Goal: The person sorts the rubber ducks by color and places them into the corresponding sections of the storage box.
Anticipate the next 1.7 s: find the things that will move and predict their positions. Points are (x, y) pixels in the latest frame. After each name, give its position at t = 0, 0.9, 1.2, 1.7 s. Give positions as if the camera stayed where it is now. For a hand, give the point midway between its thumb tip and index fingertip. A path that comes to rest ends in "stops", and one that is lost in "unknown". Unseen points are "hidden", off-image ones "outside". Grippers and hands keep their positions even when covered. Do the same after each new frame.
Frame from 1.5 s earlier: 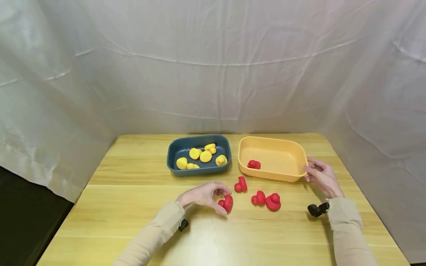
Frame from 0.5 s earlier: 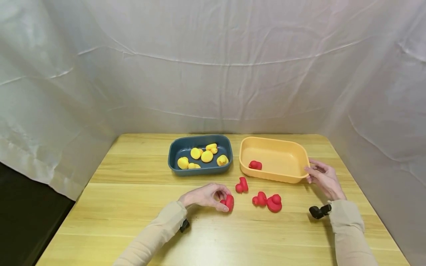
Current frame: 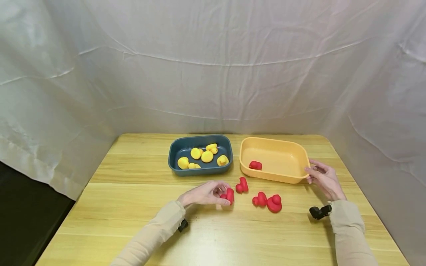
red rubber duck: (228, 197) (230, 173) (234, 167) (240, 155)
left hand: (231, 198) (231, 173) (232, 167) (238, 156)

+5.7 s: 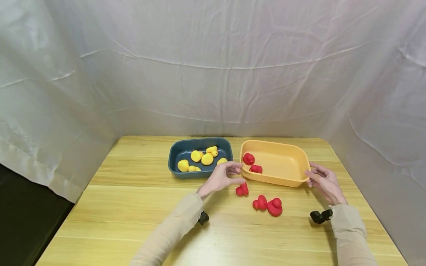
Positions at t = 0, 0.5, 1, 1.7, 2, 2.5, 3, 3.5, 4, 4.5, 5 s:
red rubber duck: (242, 190) (242, 190) (242, 190) (242, 190) (242, 190) (243, 188) (242, 187) (243, 184) (243, 177) (244, 169) (252, 162)
left hand: (245, 174) (246, 185) (245, 187) (246, 189) (246, 189) (246, 189) (245, 188) (245, 183) (243, 177) (243, 168) (251, 164)

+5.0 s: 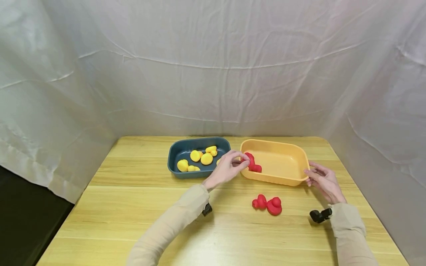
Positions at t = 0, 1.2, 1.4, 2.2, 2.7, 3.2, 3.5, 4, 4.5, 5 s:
red rubber duck: (251, 162) (267, 158) (270, 157) (289, 175) stops
left hand: (250, 163) (269, 158) (272, 159) (273, 160) (271, 163) (268, 168) (268, 173) (266, 181) (267, 192) (266, 199)

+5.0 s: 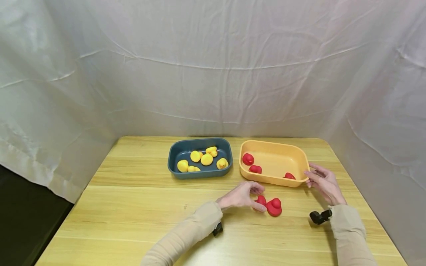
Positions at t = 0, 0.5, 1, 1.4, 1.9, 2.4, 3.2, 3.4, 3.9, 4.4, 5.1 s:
red rubber duck: (261, 202) (261, 202) (261, 202) (260, 198) (259, 191) (258, 180) (263, 167) (265, 165) (268, 164) (270, 163) (265, 163)
left hand: (267, 200) (266, 201) (266, 201) (265, 199) (265, 192) (264, 181) (270, 168) (271, 166) stops

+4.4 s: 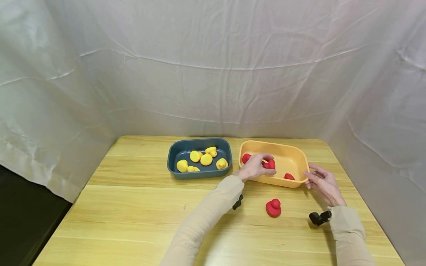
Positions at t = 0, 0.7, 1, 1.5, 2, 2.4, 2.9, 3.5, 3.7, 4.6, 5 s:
left hand: (276, 165) (274, 166) (273, 170) (272, 175) (275, 184) (278, 192) (280, 199) (279, 204) (279, 204) (280, 204) (280, 201)

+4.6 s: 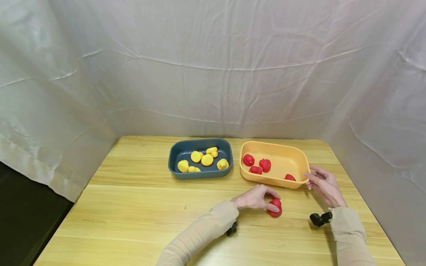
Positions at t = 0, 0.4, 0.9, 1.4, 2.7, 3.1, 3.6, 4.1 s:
red rubber duck: (275, 208) (275, 205) (275, 195) (278, 183) (276, 166) (276, 172) stops
left hand: (281, 204) (280, 201) (279, 191) (280, 179) (278, 162) (277, 160) (265, 158) (247, 156)

